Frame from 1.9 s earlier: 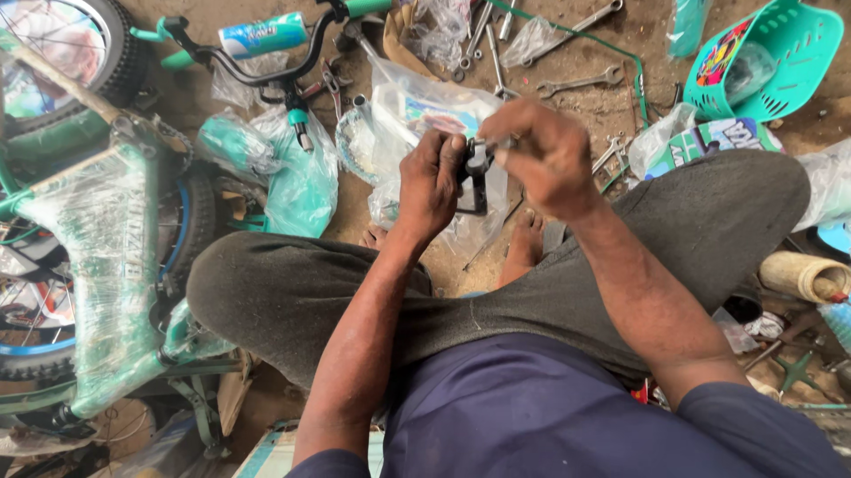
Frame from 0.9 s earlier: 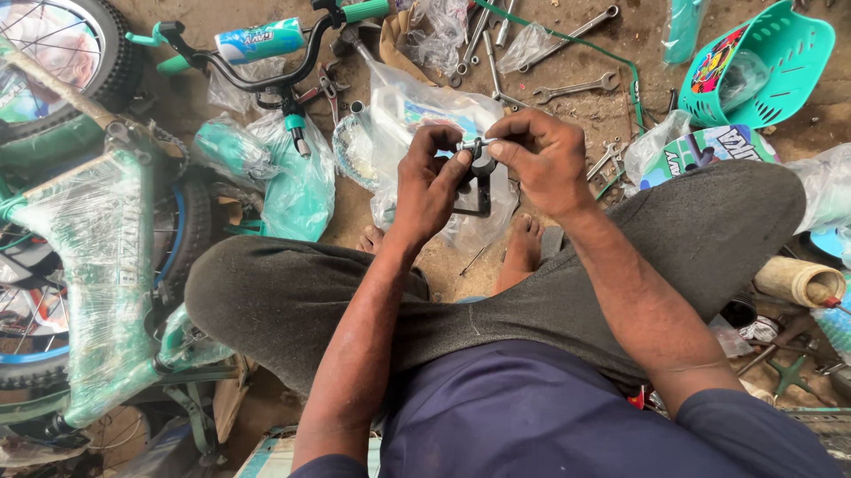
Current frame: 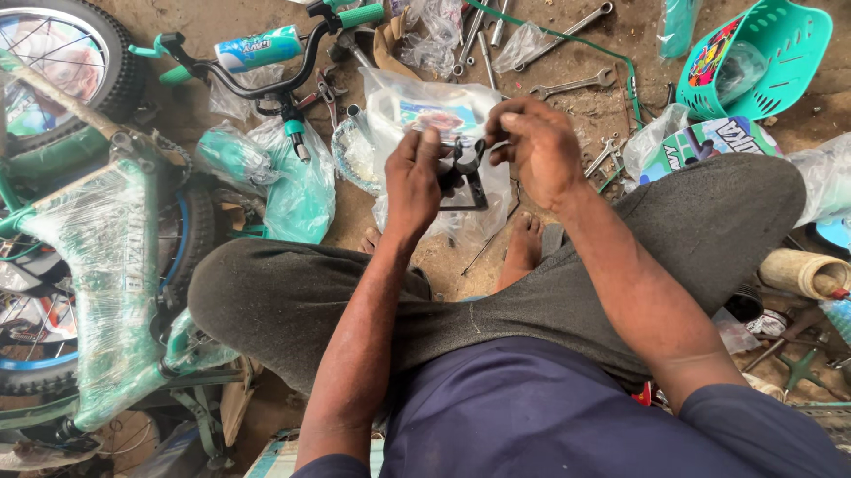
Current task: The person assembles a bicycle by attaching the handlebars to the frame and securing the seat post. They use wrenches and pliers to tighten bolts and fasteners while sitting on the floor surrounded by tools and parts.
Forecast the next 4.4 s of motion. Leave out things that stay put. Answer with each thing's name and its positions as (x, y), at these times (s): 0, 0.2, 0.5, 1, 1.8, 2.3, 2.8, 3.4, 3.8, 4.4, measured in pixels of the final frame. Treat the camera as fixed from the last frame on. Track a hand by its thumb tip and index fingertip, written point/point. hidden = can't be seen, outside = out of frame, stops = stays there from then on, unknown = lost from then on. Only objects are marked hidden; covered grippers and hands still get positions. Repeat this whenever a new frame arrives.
white backrest with black bracket in plastic bag: (432, 143) (435, 145) (436, 150) (429, 136) (360, 103) (353, 99) (393, 117) (407, 124) (412, 124) (258, 226)
left hand: (439, 132)/(450, 147) (438, 137)/(443, 152) (452, 159)/(450, 174) (480, 180)/(453, 150) (333, 106)/(295, 90) (406, 127)/(369, 101) (455, 177)/(428, 154) (465, 191)/(444, 171) (468, 189)/(445, 171) (474, 192)/(460, 168)
right hand: (501, 122)/(490, 122) (460, 154)/(452, 162) (459, 166)/(452, 169) (527, 68)/(528, 59) (557, 119)/(556, 118) (481, 45)/(459, 53) (436, 79)/(410, 116) (458, 74)/(450, 145) (421, 98)/(434, 146) (426, 144)/(454, 156)

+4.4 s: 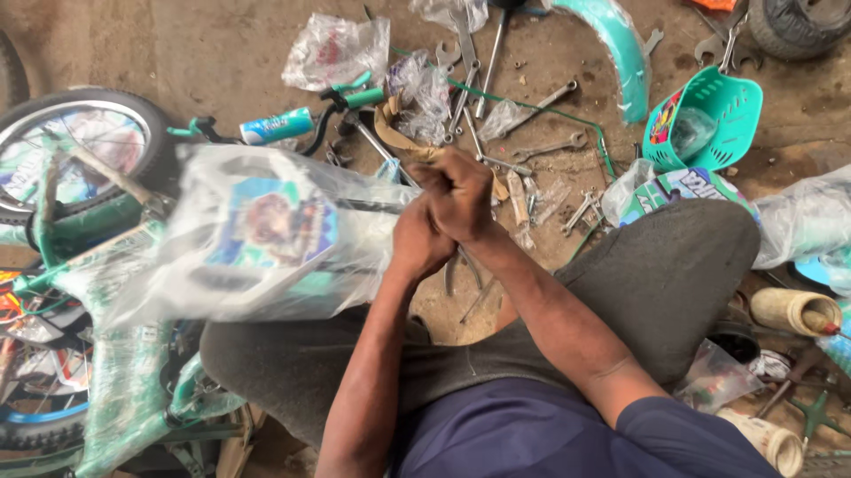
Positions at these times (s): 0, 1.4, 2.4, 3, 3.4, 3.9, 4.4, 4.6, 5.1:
white backrest with black bracket in plastic bag: (273, 232) (285, 162) (358, 186) (357, 185) (358, 194) (357, 196) (357, 195) (356, 198) (323, 159)
bubble-wrapped teal saddle with seat post: (388, 173) (383, 176) (411, 103) (397, 106) (396, 104) (396, 102) (395, 107) (391, 110) (370, 127)
left hand: (457, 215)/(445, 195) (319, 193)/(294, 193) (378, 179)/(351, 135) (379, 175)/(352, 138) (380, 174)/(357, 141) (381, 177)/(358, 143) (381, 178)/(358, 145) (381, 178)/(361, 148) (395, 189)/(375, 163)
right hand: (412, 166)/(436, 178) (386, 181)/(403, 183) (444, 129)/(447, 100) (434, 136)/(430, 109) (428, 139)/(431, 124) (430, 139)/(433, 124) (432, 143)/(433, 127) (429, 144)/(431, 129) (392, 140)/(391, 118)

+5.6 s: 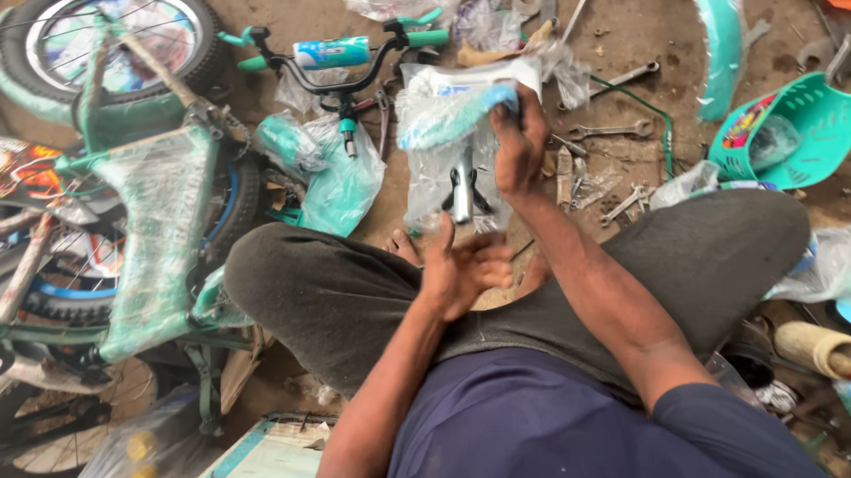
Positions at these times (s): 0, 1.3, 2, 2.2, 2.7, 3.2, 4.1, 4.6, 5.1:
white backrest with black bracket in plastic bag: (452, 146) (370, 64) (375, 76) (378, 75) (366, 70) (380, 37) (297, 62) (314, 61) (332, 47)
bubble-wrapped teal saddle with seat post: (455, 117) (455, 130) (464, 112) (472, 108) (469, 112) (522, 77) (386, 62) (413, 62) (452, 60)
left hand: (438, 213)/(488, 232) (441, 148)/(456, 142) (461, 145)/(468, 150) (466, 147)/(470, 151) (469, 141)/(476, 145) (509, 120)/(511, 122) (417, 84)/(416, 86) (443, 80)/(446, 89) (466, 84)/(472, 90)
right hand: (501, 100)/(494, 89) (499, 123)/(501, 109) (522, 102)/(510, 102) (519, 104)/(520, 103) (623, 97)/(594, 102) (593, 173)/(598, 174) (535, 195)/(542, 193) (557, 183)/(562, 181) (575, 165)/(582, 171)

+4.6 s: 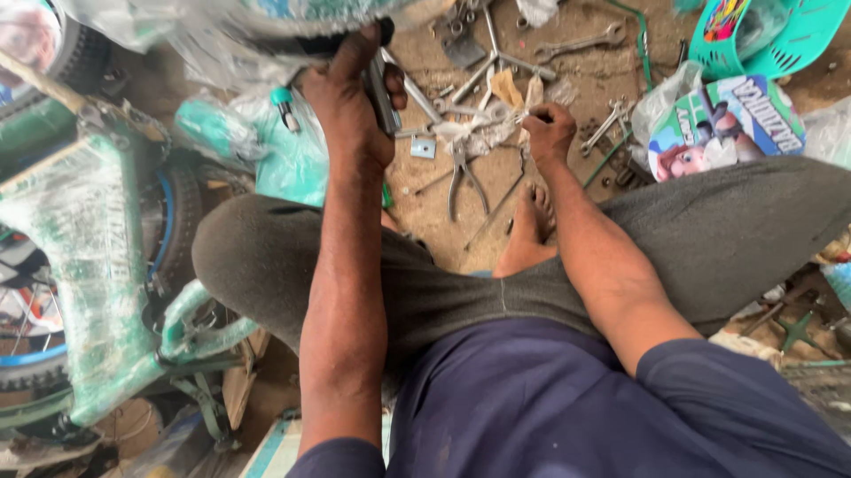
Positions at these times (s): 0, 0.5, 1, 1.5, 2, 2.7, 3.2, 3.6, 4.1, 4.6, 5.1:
white backrest with black bracket in plastic bag: (199, 37) (218, 13) outside outside outside outside outside outside outside outside outside
bubble-wrapped teal saddle with seat post: (326, 13) (374, 1) outside outside (359, 2) outside outside outside outside outside outside
left hand: (368, 29)/(376, 40) (398, 29)/(407, 34) (365, 29)/(384, 41) (358, 62)/(372, 56) (357, 67)/(374, 61) (366, 62)/(385, 67) (368, 41)/(372, 46) (372, 28)/(361, 34) (380, 34)/(374, 33) (343, 27)/(358, 39) (339, 22)/(355, 38)
right hand: (528, 121)/(533, 117) (544, 97)/(552, 102) outside (416, 41)/(407, 52) (418, 54)/(406, 73) (414, 44)/(407, 67) (443, 72)/(435, 64) (524, 129)/(546, 128) (521, 124)/(521, 102) (523, 129)/(528, 121) (526, 125)/(534, 123)

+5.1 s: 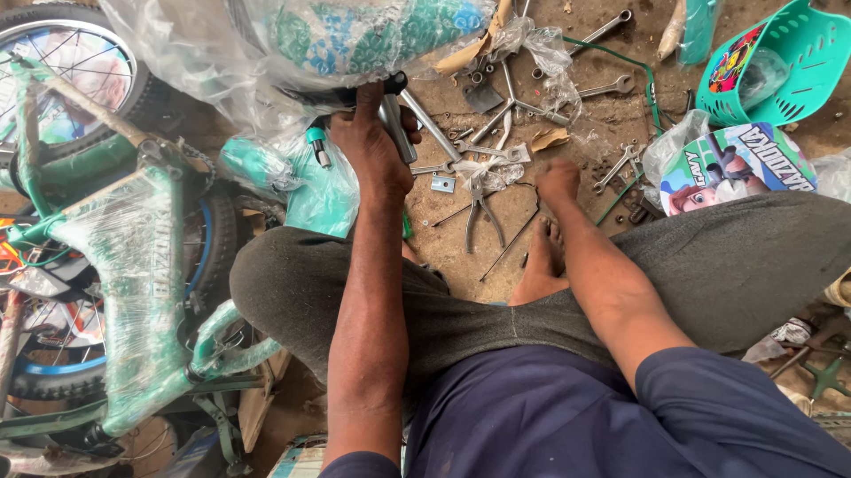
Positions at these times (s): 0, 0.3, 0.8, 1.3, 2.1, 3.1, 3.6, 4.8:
white backrest with black bracket in plastic bag: (199, 56) (217, 56) (226, 57) (234, 64) (257, 102) (240, 91) (233, 65) (231, 70)
bubble-wrapped teal saddle with seat post: (372, 35) (384, 34) (379, 39) (385, 40) (388, 49) (379, 39) (385, 42) (389, 44)
right hand: (540, 166)/(548, 165) (462, 97)/(466, 93) (410, 87)/(406, 68) (423, 88)/(415, 80) (404, 81)/(413, 82) (394, 94)/(396, 81) (402, 93)/(409, 82) (425, 85)/(424, 94)

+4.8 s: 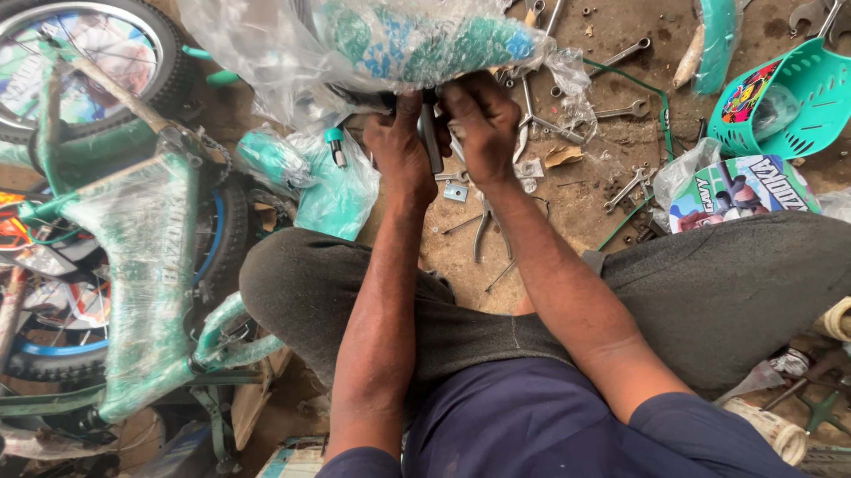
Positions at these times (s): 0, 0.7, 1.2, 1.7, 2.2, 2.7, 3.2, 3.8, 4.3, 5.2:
white backrest with black bracket in plastic bag: (263, 56) (262, 62) (230, 57) (245, 61) (252, 56) (248, 52) (235, 47) (245, 43) (236, 47) (241, 59)
left hand: (412, 87)/(423, 101) (406, 87)/(416, 104) (389, 91)/(416, 95) (400, 85)/(414, 93) (408, 87)/(425, 101) (404, 90)/(419, 96) (402, 87)/(412, 96) (411, 84)/(426, 102) (414, 107)/(429, 110) (413, 97)/(432, 110)
right hand: (454, 86)/(452, 95) (453, 97)/(445, 102) (435, 88)/(447, 77) (429, 94)/(435, 82) (436, 85)/(444, 83) (434, 91)/(444, 88) (464, 122)/(467, 90) (458, 119)/(473, 70) (436, 106)/(465, 52) (434, 101)/(452, 60)

